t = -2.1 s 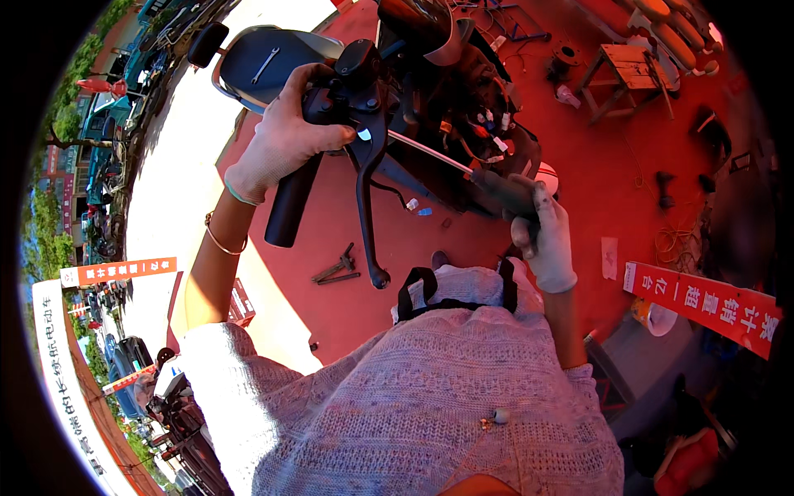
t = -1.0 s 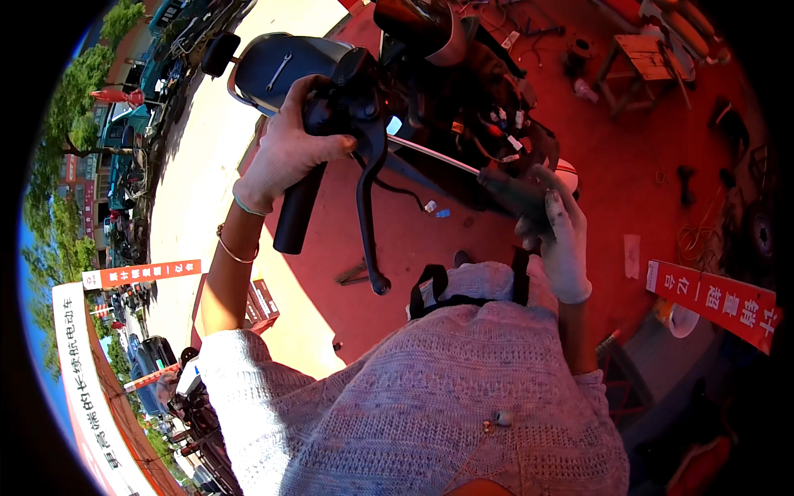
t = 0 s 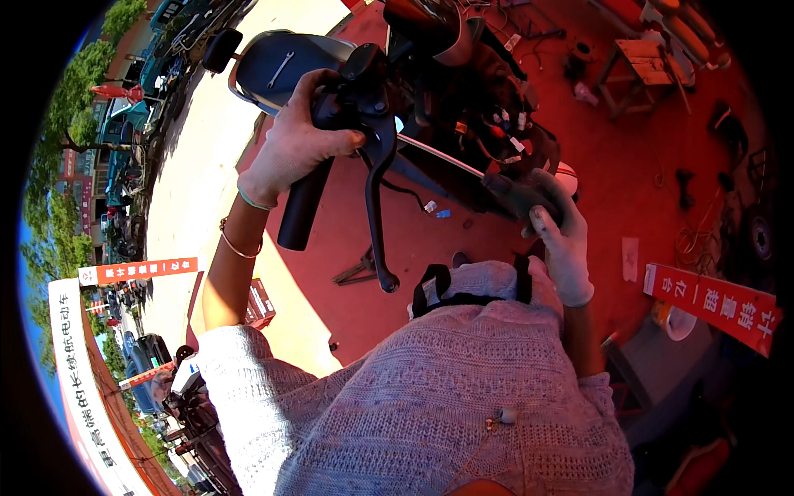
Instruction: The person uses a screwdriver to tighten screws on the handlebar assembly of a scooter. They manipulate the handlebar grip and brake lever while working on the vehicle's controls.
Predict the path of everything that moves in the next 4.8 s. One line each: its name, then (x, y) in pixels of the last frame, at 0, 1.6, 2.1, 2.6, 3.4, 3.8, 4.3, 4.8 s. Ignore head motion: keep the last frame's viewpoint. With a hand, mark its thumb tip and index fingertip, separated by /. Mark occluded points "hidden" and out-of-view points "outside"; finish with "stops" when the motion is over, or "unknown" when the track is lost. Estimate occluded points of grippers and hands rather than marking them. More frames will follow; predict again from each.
right hand: (548, 195)/(528, 178) (518, 209)/(520, 169) (521, 207)/(521, 161) (522, 200)/(514, 174) (518, 200)/(519, 156) (533, 179)/(510, 176) (531, 186)/(515, 175) (544, 182)/(517, 187)

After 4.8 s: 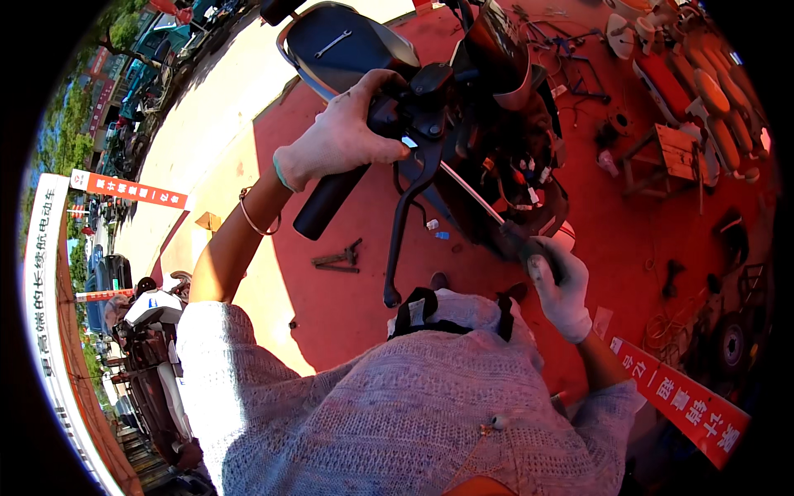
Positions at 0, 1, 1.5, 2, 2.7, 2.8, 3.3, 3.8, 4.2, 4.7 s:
long screwdriver with dark green handle: (504, 224) (514, 217) (545, 208) (545, 209) (541, 213) (539, 215) (550, 201) (546, 198) stops
right hand: (554, 245)/(528, 241) (565, 234)/(536, 251) (591, 242)/(574, 226) (592, 241)/(579, 226) (595, 245)/(573, 235) (595, 245)/(573, 238) (582, 254)/(598, 208) (613, 257)/(620, 210) (616, 254)/(617, 211) (608, 252)/(617, 211)

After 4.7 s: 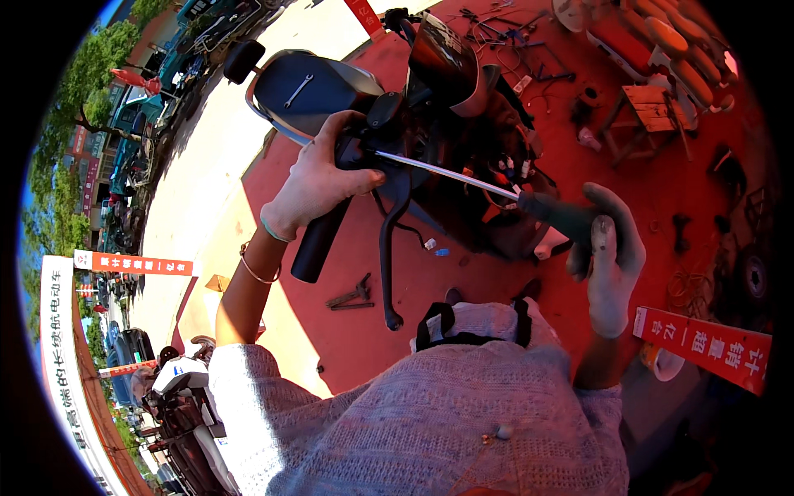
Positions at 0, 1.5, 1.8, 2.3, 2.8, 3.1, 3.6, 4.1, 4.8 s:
right hand: (592, 229)/(592, 186) (593, 242)/(593, 195) (585, 231)/(589, 183) (586, 221)/(592, 180) (581, 234)/(591, 183) (582, 222)/(583, 182) (586, 242)/(593, 189) (580, 241)/(590, 194) (594, 242)/(588, 197)

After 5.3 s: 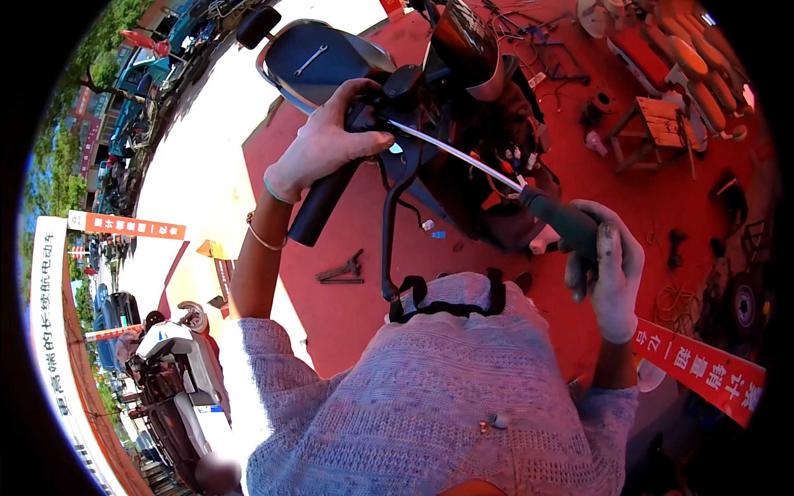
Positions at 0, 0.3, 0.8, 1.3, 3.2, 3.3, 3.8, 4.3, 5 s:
long screwdriver with dark green handle: (521, 190) (529, 189) (524, 184) (519, 178) (513, 187) (513, 192) (515, 183) (513, 180) (513, 175)
left hand: (390, 135)/(380, 93) (339, 320)/(327, 225) (546, 205)/(553, 170) (544, 188)/(534, 165) (542, 208)/(532, 188) (549, 209)/(544, 187) (554, 207)/(540, 178) (549, 206)/(548, 183) (548, 194)/(537, 174)
right hand: (591, 231)/(579, 201) (586, 238)/(584, 202) (588, 219)/(575, 196) (582, 234)/(589, 189) (587, 231)/(583, 194) (594, 229)/(581, 204) (585, 231)/(581, 201) (592, 237)/(570, 208) (596, 206)/(574, 186)

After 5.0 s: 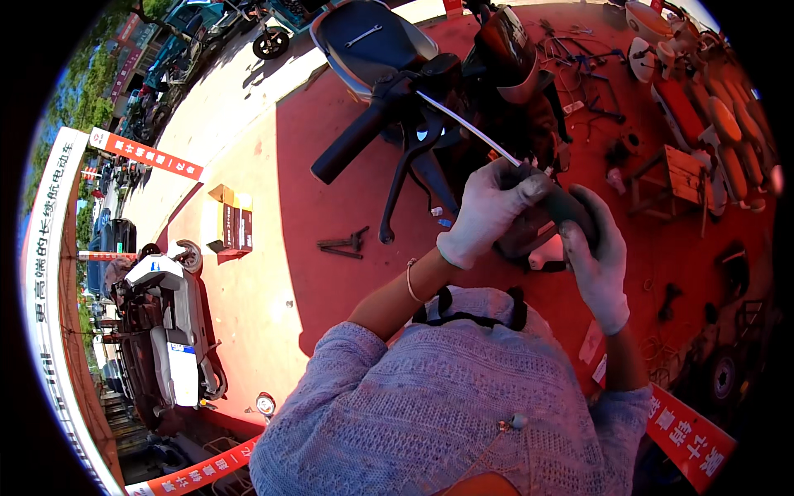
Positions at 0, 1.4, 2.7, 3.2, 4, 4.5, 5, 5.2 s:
left hand: (545, 186)/(541, 171) (549, 176)/(548, 156) (406, 120)/(390, 67) (416, 118)/(399, 78) (415, 117)/(399, 76) (409, 116)/(400, 74) (412, 116)/(402, 73) (415, 121)/(398, 78)
right hand: (588, 206)/(573, 188) (579, 203)/(562, 200) (551, 200)/(568, 154) (555, 191)/(559, 181) (560, 183)/(555, 179) (568, 180)/(543, 205) (562, 185)/(551, 199) (541, 209)/(565, 168)

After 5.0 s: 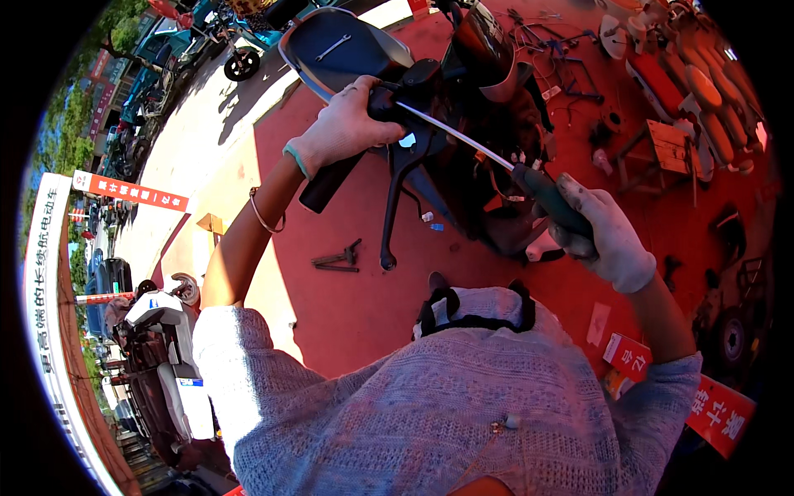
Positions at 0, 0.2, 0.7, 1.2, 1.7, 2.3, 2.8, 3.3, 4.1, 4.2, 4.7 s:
long screwdriver with dark green handle: (512, 169) (511, 169) (509, 176) (512, 177) (504, 166) (502, 170) (506, 173) (500, 171) (510, 197) (504, 193) (492, 194)
left hand: (394, 132)/(378, 87) (398, 136)/(374, 92) (397, 135)/(376, 89) (394, 137)/(376, 90) (366, 130)/(343, 96) (516, 224)/(567, 154) (541, 161)/(548, 194) (530, 157)/(540, 187) (435, 146)/(441, 138) (429, 141)/(435, 135) (418, 137)/(424, 131)
right hand: (559, 187)/(548, 201) (540, 213)/(560, 169) (546, 203)/(540, 204) (536, 223)/(552, 171) (533, 204)/(534, 190) (531, 208)/(531, 195) (538, 206)/(541, 206) (541, 186)/(537, 210) (540, 224)/(531, 217) (530, 219)/(522, 212) (517, 218)/(507, 214)

